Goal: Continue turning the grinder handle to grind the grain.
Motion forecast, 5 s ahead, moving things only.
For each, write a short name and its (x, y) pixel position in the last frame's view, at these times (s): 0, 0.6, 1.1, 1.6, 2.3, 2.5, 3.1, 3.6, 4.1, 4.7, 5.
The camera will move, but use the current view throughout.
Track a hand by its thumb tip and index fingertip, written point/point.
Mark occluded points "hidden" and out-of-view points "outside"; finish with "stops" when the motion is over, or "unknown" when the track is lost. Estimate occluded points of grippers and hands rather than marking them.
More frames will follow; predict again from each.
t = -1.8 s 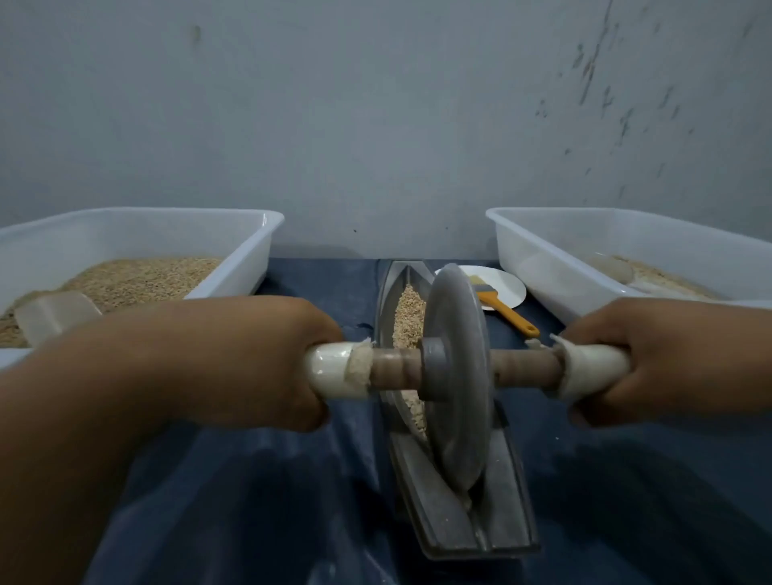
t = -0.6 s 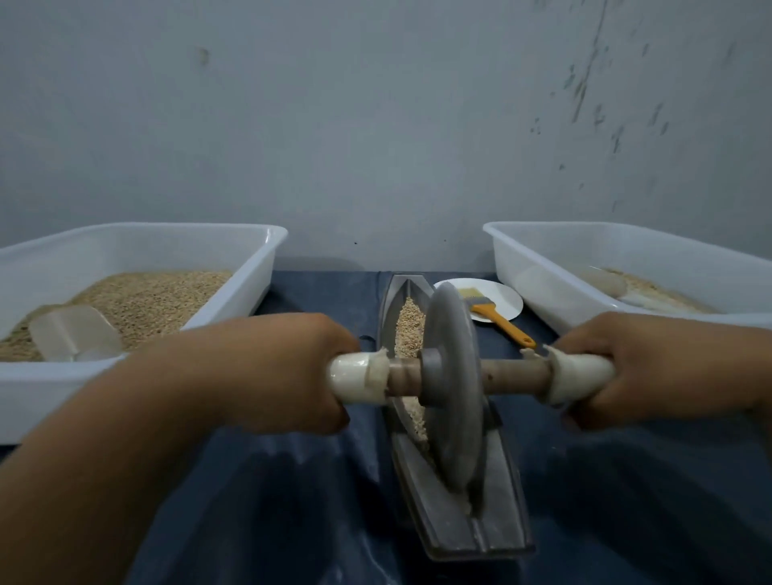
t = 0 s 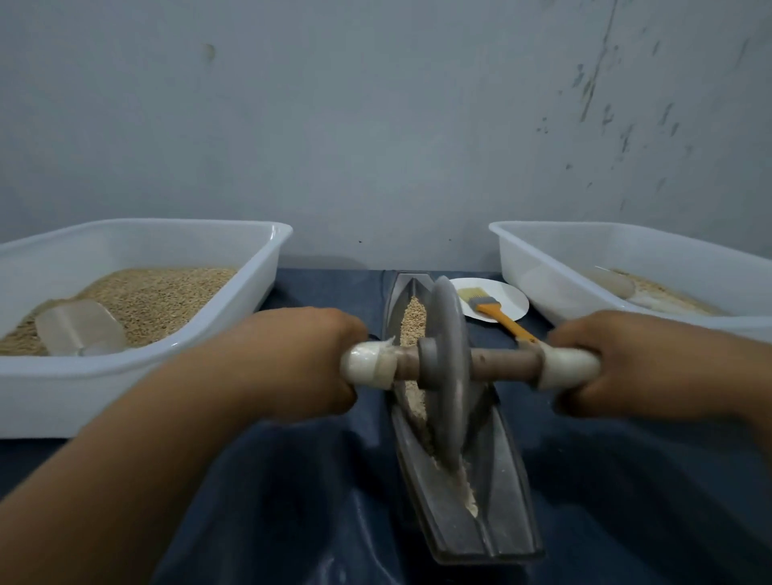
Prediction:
metal grinding wheel with taped handles: (446, 364) (438, 347) (436, 338) (450, 368) (447, 358) (436, 339) (434, 337) (447, 351) (460, 381) (461, 383) (432, 328)
left hand: (354, 392)/(362, 370) (357, 356)/(356, 347) (365, 342)/(359, 335) (357, 395)/(363, 372) (363, 362)/(361, 350) (366, 343)/(365, 334) (370, 341)/(365, 335) (371, 351)/(366, 342) (367, 415)/(380, 381) (366, 432)/(378, 393) (367, 322)/(364, 316)
right hand: (557, 409)/(537, 374) (531, 378)/(534, 361) (513, 355)/(521, 341) (554, 412)/(537, 373) (529, 387)/(528, 359) (517, 367)/(526, 350) (508, 361)/(519, 344) (524, 393)/(526, 364) (573, 438)/(541, 384) (587, 440)/(547, 388) (507, 348)/(515, 336)

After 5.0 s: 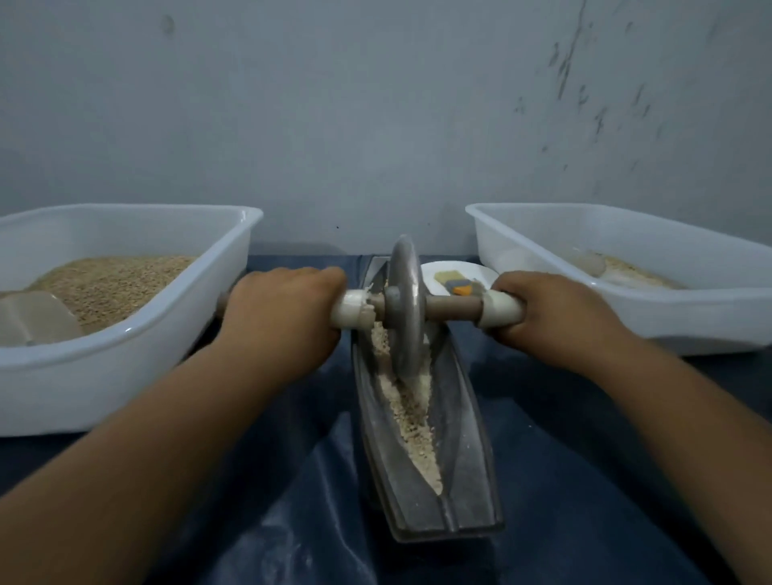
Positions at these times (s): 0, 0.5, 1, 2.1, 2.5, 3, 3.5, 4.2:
metal grinding wheel with taped handles: (405, 308) (412, 338) (431, 359) (405, 313) (412, 335) (431, 363) (416, 334) (415, 336)
left hand: (338, 304)/(335, 297) (341, 355)/(335, 335) (327, 418)/(341, 374) (325, 325)/(322, 318) (326, 352)/(325, 336) (308, 421)/(337, 377) (287, 364)/(296, 344) (300, 364)/(307, 350)
right hand: (481, 326)/(489, 314) (500, 363)/(500, 333) (567, 420)/(524, 365) (491, 334)/(496, 320) (494, 357)/(493, 332) (566, 422)/(525, 370) (522, 380)/(517, 353) (509, 367)/(509, 343)

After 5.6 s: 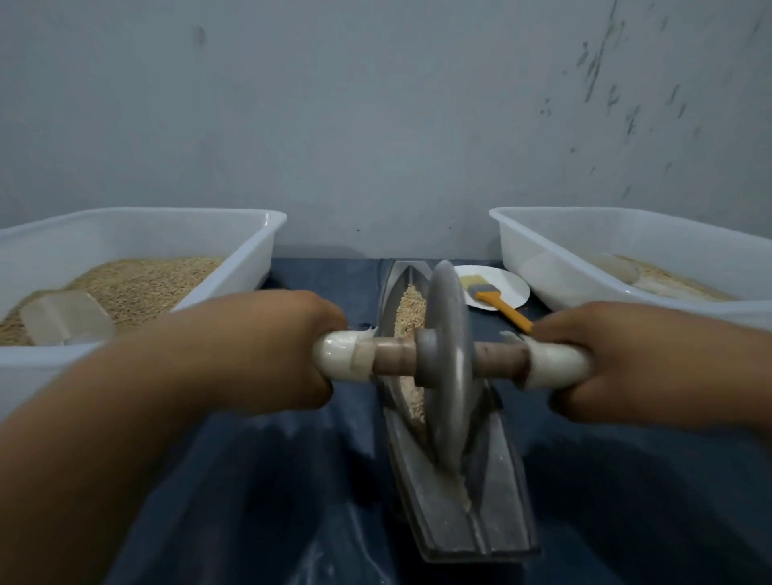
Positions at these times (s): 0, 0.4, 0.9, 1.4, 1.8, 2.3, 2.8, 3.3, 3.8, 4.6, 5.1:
metal grinding wheel with taped handles: (446, 359) (424, 317) (439, 342) (461, 371) (425, 327) (433, 332) (441, 350) (450, 368) (436, 354) (442, 355) (452, 371)
left hand: (325, 392)/(344, 365) (340, 326)/(331, 323) (344, 357)/(337, 342) (347, 399)/(357, 365) (344, 347)/(331, 334) (343, 347)/(336, 334) (340, 373)/(345, 352) (339, 408)/(354, 372) (332, 393)/(333, 367) (346, 375)/(347, 353) (339, 405)/(355, 372)
right hand: (563, 412)/(531, 376) (496, 323)/(496, 310) (510, 370)/(513, 346) (574, 444)/(534, 391) (509, 346)/(515, 333) (510, 358)/(510, 334) (536, 395)/(522, 357) (566, 424)/(541, 373) (551, 400)/(531, 359) (545, 405)/(524, 367) (574, 421)/(540, 380)

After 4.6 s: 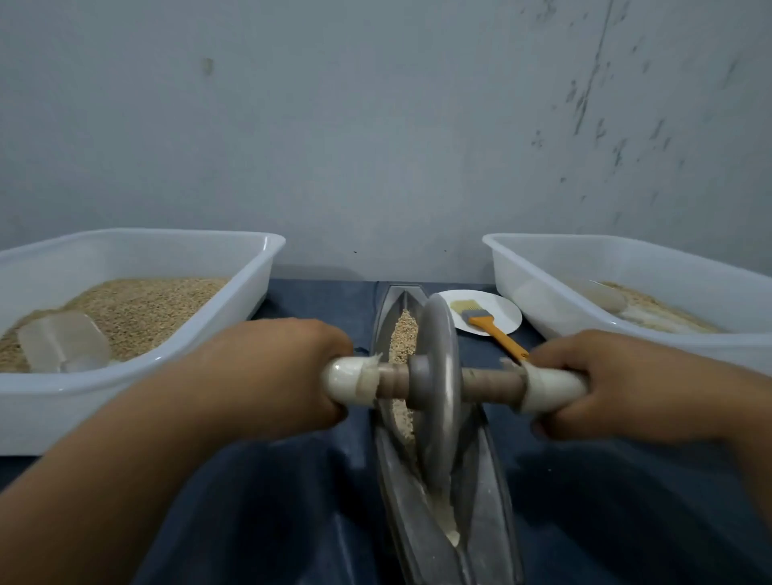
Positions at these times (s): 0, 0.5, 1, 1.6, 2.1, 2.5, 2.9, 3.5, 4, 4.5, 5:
metal grinding wheel with taped handles: (435, 384) (445, 400) (434, 385) (432, 376) (423, 355) (436, 381) (431, 385) (415, 326) (444, 417) (422, 331) (475, 374)
left hand: (341, 402)/(343, 380) (334, 433)/(350, 400) (331, 413)/(336, 389) (331, 399)/(334, 380) (338, 365)/(331, 359) (339, 402)/(340, 381) (322, 427)/(334, 398) (337, 337)/(339, 327) (314, 426)/(321, 405) (354, 320)/(357, 311) (394, 365)/(377, 344)
right hand: (536, 435)/(516, 396) (563, 453)/(532, 410) (548, 435)/(526, 398) (537, 421)/(525, 388) (515, 393)/(512, 371) (528, 415)/(517, 380) (552, 435)/(528, 398) (497, 330)/(498, 321) (583, 462)/(548, 430) (496, 344)/(488, 328) (536, 358)/(536, 346)

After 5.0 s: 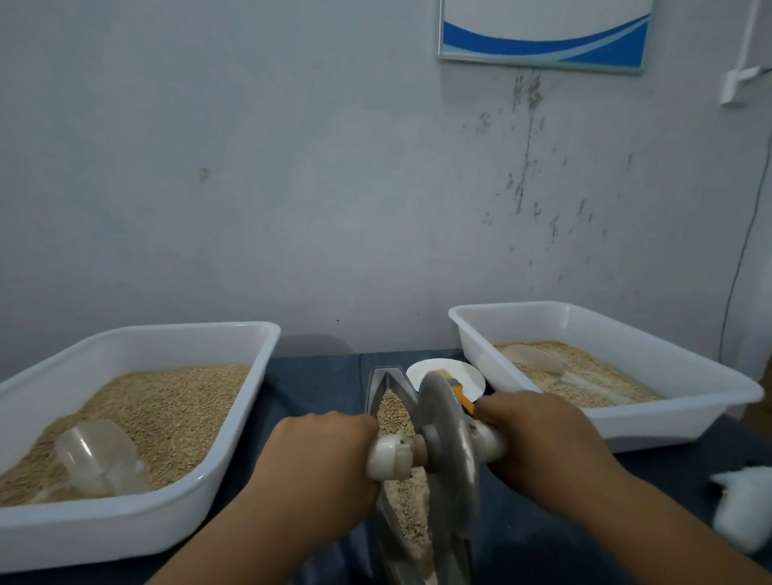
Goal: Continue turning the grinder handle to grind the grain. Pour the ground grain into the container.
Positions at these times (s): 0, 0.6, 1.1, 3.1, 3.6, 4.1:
metal grinding wheel with taped handles: (446, 450) (352, 390) (310, 386) (257, 400) stops
left hand: (384, 459)/(371, 445) (353, 476)/(350, 471) (333, 443)/(326, 455) unknown
right hand: (486, 441)/(485, 432) (455, 322)/(421, 233) (509, 442)/(500, 441) unknown

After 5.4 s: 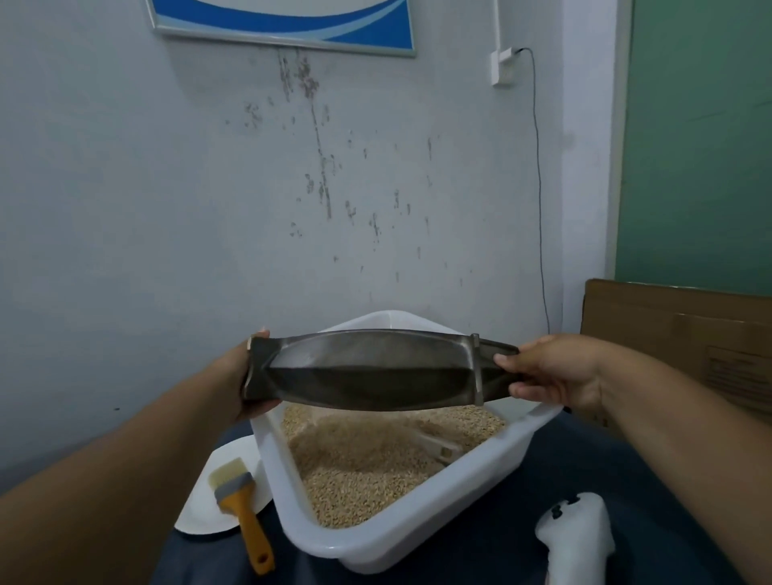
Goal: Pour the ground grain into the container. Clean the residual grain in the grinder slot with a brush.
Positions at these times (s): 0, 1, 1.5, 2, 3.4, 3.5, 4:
boat-shaped metal grinder trough: (380, 370) hidden hidden outside stops
brush with orange handle: (240, 507) (240, 507) (240, 507) (240, 507) outside outside outside

